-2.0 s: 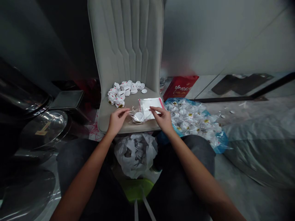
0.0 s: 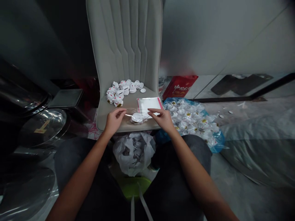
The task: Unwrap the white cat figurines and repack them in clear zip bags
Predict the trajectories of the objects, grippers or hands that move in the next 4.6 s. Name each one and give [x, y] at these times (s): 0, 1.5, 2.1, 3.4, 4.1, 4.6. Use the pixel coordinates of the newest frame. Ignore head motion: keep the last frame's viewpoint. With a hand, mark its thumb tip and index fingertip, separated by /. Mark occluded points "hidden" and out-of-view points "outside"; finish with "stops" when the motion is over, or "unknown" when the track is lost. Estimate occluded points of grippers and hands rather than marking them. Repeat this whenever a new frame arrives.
white cat figurine in clear bag: [137, 117] [140, 124] hidden hidden hidden hidden
clear zip bag: hidden hidden hidden [139, 113] [134, 112] [126, 117]
left hand: [125, 112]/[127, 110] [128, 113]/[130, 113] [141, 133]/[143, 132] [138, 112]/[139, 110] [128, 114]/[126, 106] [132, 125]/[132, 116]
right hand: [149, 112]/[147, 110] [152, 115]/[152, 117] [154, 116]/[155, 120] [145, 113]/[143, 111] [151, 114]/[151, 111] [127, 103]/[129, 96]

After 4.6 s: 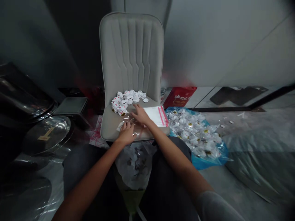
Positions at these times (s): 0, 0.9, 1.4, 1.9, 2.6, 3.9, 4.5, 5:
white cat figurine: [122, 111] [135, 119] [144, 108] [154, 112] [143, 123] [141, 120] [139, 119] [139, 118]
clear zip bag: [129, 126] [131, 128] [129, 124] [130, 124] [133, 121] [133, 117] stops
left hand: [136, 134]/[135, 125] [133, 129]/[132, 125] [137, 131]/[136, 121] [138, 128]/[138, 123] [134, 119]/[137, 120] [136, 118]/[136, 117] [142, 124]/[137, 115] [142, 125]/[138, 121]
right hand: [131, 112]/[133, 105] [140, 117]/[138, 115] [142, 113]/[143, 106] [151, 119]/[153, 109] [143, 129]/[138, 119] [138, 126]/[136, 113] [140, 122]/[139, 117] [140, 121]/[139, 114]

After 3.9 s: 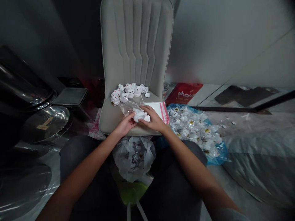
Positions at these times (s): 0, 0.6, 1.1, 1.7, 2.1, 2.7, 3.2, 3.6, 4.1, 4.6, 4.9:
white cat figurine: [141, 115] [139, 114] [139, 112] [138, 113] [138, 113] [138, 111] [137, 110] stops
left hand: [135, 112]/[135, 112] [141, 119]/[137, 110] [141, 120]/[138, 116] [139, 119]/[138, 119] [131, 119]/[131, 124] [128, 120]/[129, 123] [128, 118]/[127, 114] stops
right hand: [138, 121]/[136, 107] [139, 117]/[139, 112] [140, 116]/[139, 108] [140, 116]/[139, 110] [140, 115]/[136, 108] [140, 113]/[138, 109] [135, 118]/[133, 118] [130, 120]/[129, 119] [131, 120]/[129, 119] [129, 121]/[129, 121] [129, 121]/[129, 120]

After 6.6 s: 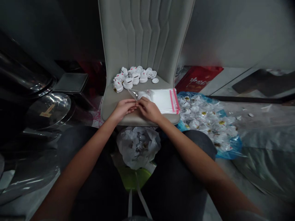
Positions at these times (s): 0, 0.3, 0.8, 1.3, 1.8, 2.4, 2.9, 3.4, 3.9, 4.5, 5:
white cat figurine: [143, 96] [143, 97] [143, 97] [142, 99] [142, 98] [142, 105] [143, 105] [144, 105] [142, 105] [141, 106] [149, 118]
clear zip bag: [140, 98] [140, 99] [141, 101] [140, 102] [141, 102] [141, 105] [142, 105] [143, 103] [141, 103] [141, 106] [148, 117]
left hand: [137, 103]/[136, 101] [137, 104]/[133, 103] [134, 108]/[129, 106] [120, 108]/[126, 103] [135, 104]/[137, 105] [131, 98]/[131, 98] [133, 96]/[131, 97] [132, 97]/[126, 98] [130, 97]/[129, 94] [129, 98]/[129, 98] [138, 109]/[135, 109]
right hand: [138, 105]/[136, 107] [139, 107]/[137, 109] [161, 93]/[161, 96] [165, 109]/[164, 106] [147, 104]/[145, 101] [152, 101]/[152, 103] [154, 99]/[153, 102] [156, 98]/[161, 96] [155, 100]/[153, 97] [154, 101]/[151, 104] [161, 108]/[160, 112]

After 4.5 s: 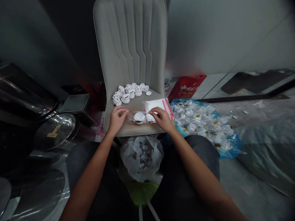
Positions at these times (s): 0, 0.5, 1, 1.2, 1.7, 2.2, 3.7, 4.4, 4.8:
white cat figurine: [139, 117] [147, 127] hidden hidden hidden hidden hidden hidden hidden
clear zip bag: [139, 117] [146, 126] hidden hidden hidden hidden hidden hidden hidden
clear zip bag: hidden hidden hidden hidden [151, 109] [146, 112] [144, 112] [146, 111] [156, 108]
left hand: [128, 111]/[128, 112] [137, 120]/[134, 120] [149, 134]/[149, 132] [146, 125]/[146, 124] [143, 123]/[143, 120] [144, 114]/[140, 112] [140, 108]/[137, 109] [138, 109]/[136, 112] [150, 110]/[147, 109]
right hand: [149, 112]/[148, 114] [156, 117]/[156, 120] [162, 114]/[159, 115] [157, 114]/[155, 107] [155, 111]/[152, 109] [152, 114]/[149, 112] [147, 110]/[145, 109] [156, 106]/[154, 106] [167, 108]/[165, 107]

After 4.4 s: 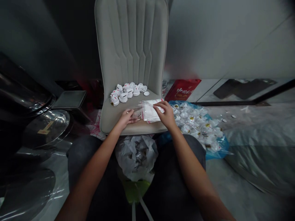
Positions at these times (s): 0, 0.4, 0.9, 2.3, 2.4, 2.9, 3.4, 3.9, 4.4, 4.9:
white cat figurine: [115, 101] [115, 101] [115, 101] [113, 102] [117, 97] [156, 108] [144, 115] [141, 117] [141, 116] [143, 116]
clear zip bag: [143, 110] [153, 108] [145, 112] [127, 125] [128, 124] [129, 118] [134, 114] stops
left hand: [135, 109]/[133, 111] [147, 110]/[144, 109] [138, 106]/[137, 107] [135, 127]/[133, 121] [135, 126]/[134, 120] [134, 118]/[136, 119] [137, 112]/[140, 111] [139, 119]/[138, 114] stops
right hand: [154, 106]/[152, 106] [164, 109]/[162, 108] [149, 114]/[147, 113] [111, 107]/[113, 98] [115, 103]/[119, 96] [151, 112]/[155, 104] [144, 121]/[140, 109] [140, 121]/[137, 113] [139, 119]/[138, 112] [145, 120]/[140, 110]

